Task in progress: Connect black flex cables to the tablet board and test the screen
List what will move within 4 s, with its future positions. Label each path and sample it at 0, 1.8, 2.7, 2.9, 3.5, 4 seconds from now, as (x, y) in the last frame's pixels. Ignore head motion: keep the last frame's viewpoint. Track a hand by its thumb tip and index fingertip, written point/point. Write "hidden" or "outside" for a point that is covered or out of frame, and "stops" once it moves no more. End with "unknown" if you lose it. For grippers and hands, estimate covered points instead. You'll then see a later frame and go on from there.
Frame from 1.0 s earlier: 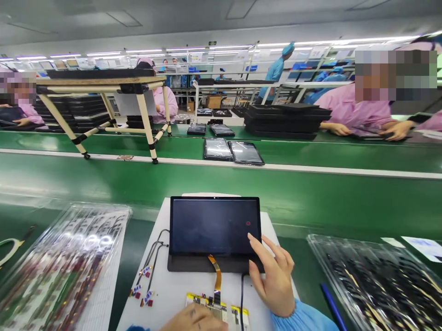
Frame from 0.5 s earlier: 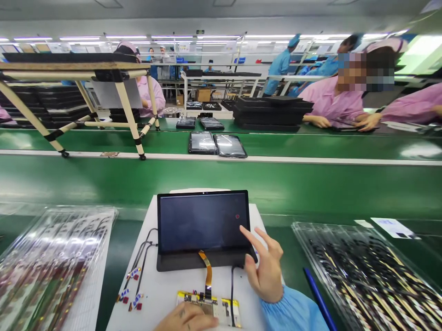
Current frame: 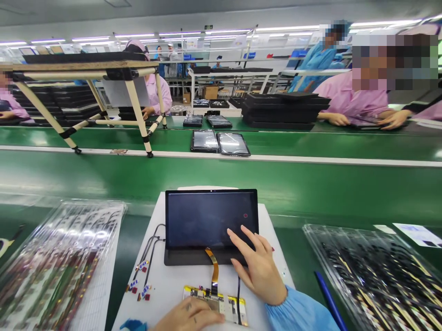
white foam block: hidden (220, 329) outside outside outside outside
right hand: (240, 251)/(233, 232) (252, 250)/(243, 239) (253, 248)/(243, 239) (253, 246)/(254, 230) (255, 228)/(261, 209) (267, 269)/(258, 264)

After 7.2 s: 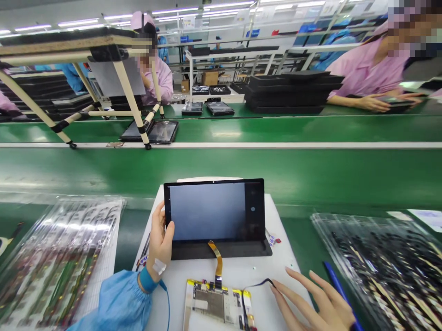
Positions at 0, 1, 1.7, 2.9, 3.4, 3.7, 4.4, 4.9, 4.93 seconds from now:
left hand: (172, 218)/(164, 200) (169, 217)/(164, 200) (164, 215)/(164, 201) (182, 270)/(183, 246) outside outside/(233, 320) outside/(229, 314) stops

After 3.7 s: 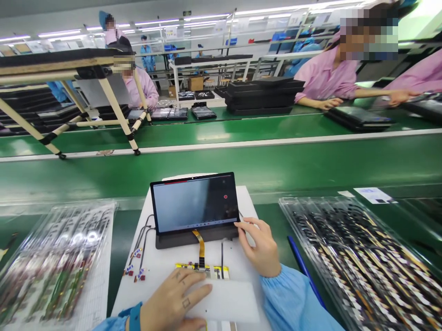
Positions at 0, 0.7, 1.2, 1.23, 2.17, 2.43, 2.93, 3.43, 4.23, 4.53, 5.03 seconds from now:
white foam block: (220, 301) (218, 300) (219, 297) (219, 297) hidden hidden hidden (216, 285) (217, 287) (218, 288) (221, 292)
right hand: (243, 226)/(235, 225) (237, 234)/(232, 233) (241, 244)/(234, 245) (240, 244)/(234, 246) (226, 202)/(228, 182) (230, 209)/(233, 189) (243, 217)/(249, 201) (245, 218)/(241, 205) (218, 236)/(212, 237) (234, 224)/(226, 224) (227, 233)/(219, 235)

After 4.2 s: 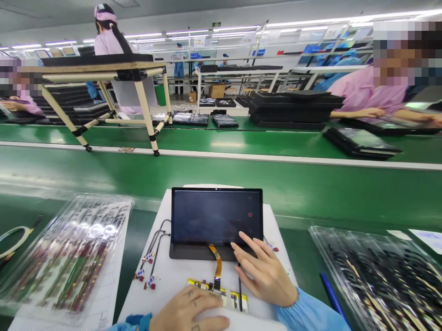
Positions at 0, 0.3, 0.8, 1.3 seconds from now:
right hand: (242, 260)/(233, 258) (259, 248)/(250, 246) (250, 257)/(239, 257) (254, 256)/(242, 256)

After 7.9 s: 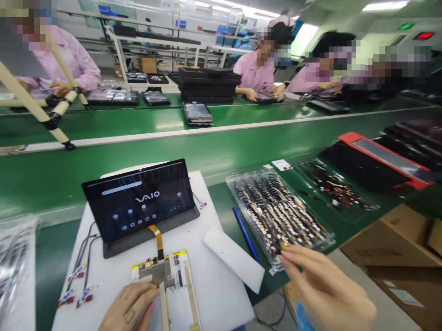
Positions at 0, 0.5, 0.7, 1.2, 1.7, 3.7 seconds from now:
white foam block: (233, 258) (233, 258) (233, 258) (233, 258) (233, 258) (181, 284)
black flex cable: (275, 234) (182, 254) (181, 249) (180, 248) (179, 249) (175, 249)
right hand: (280, 253)/(280, 249) (193, 278)/(185, 277) (191, 274)/(184, 274) stops

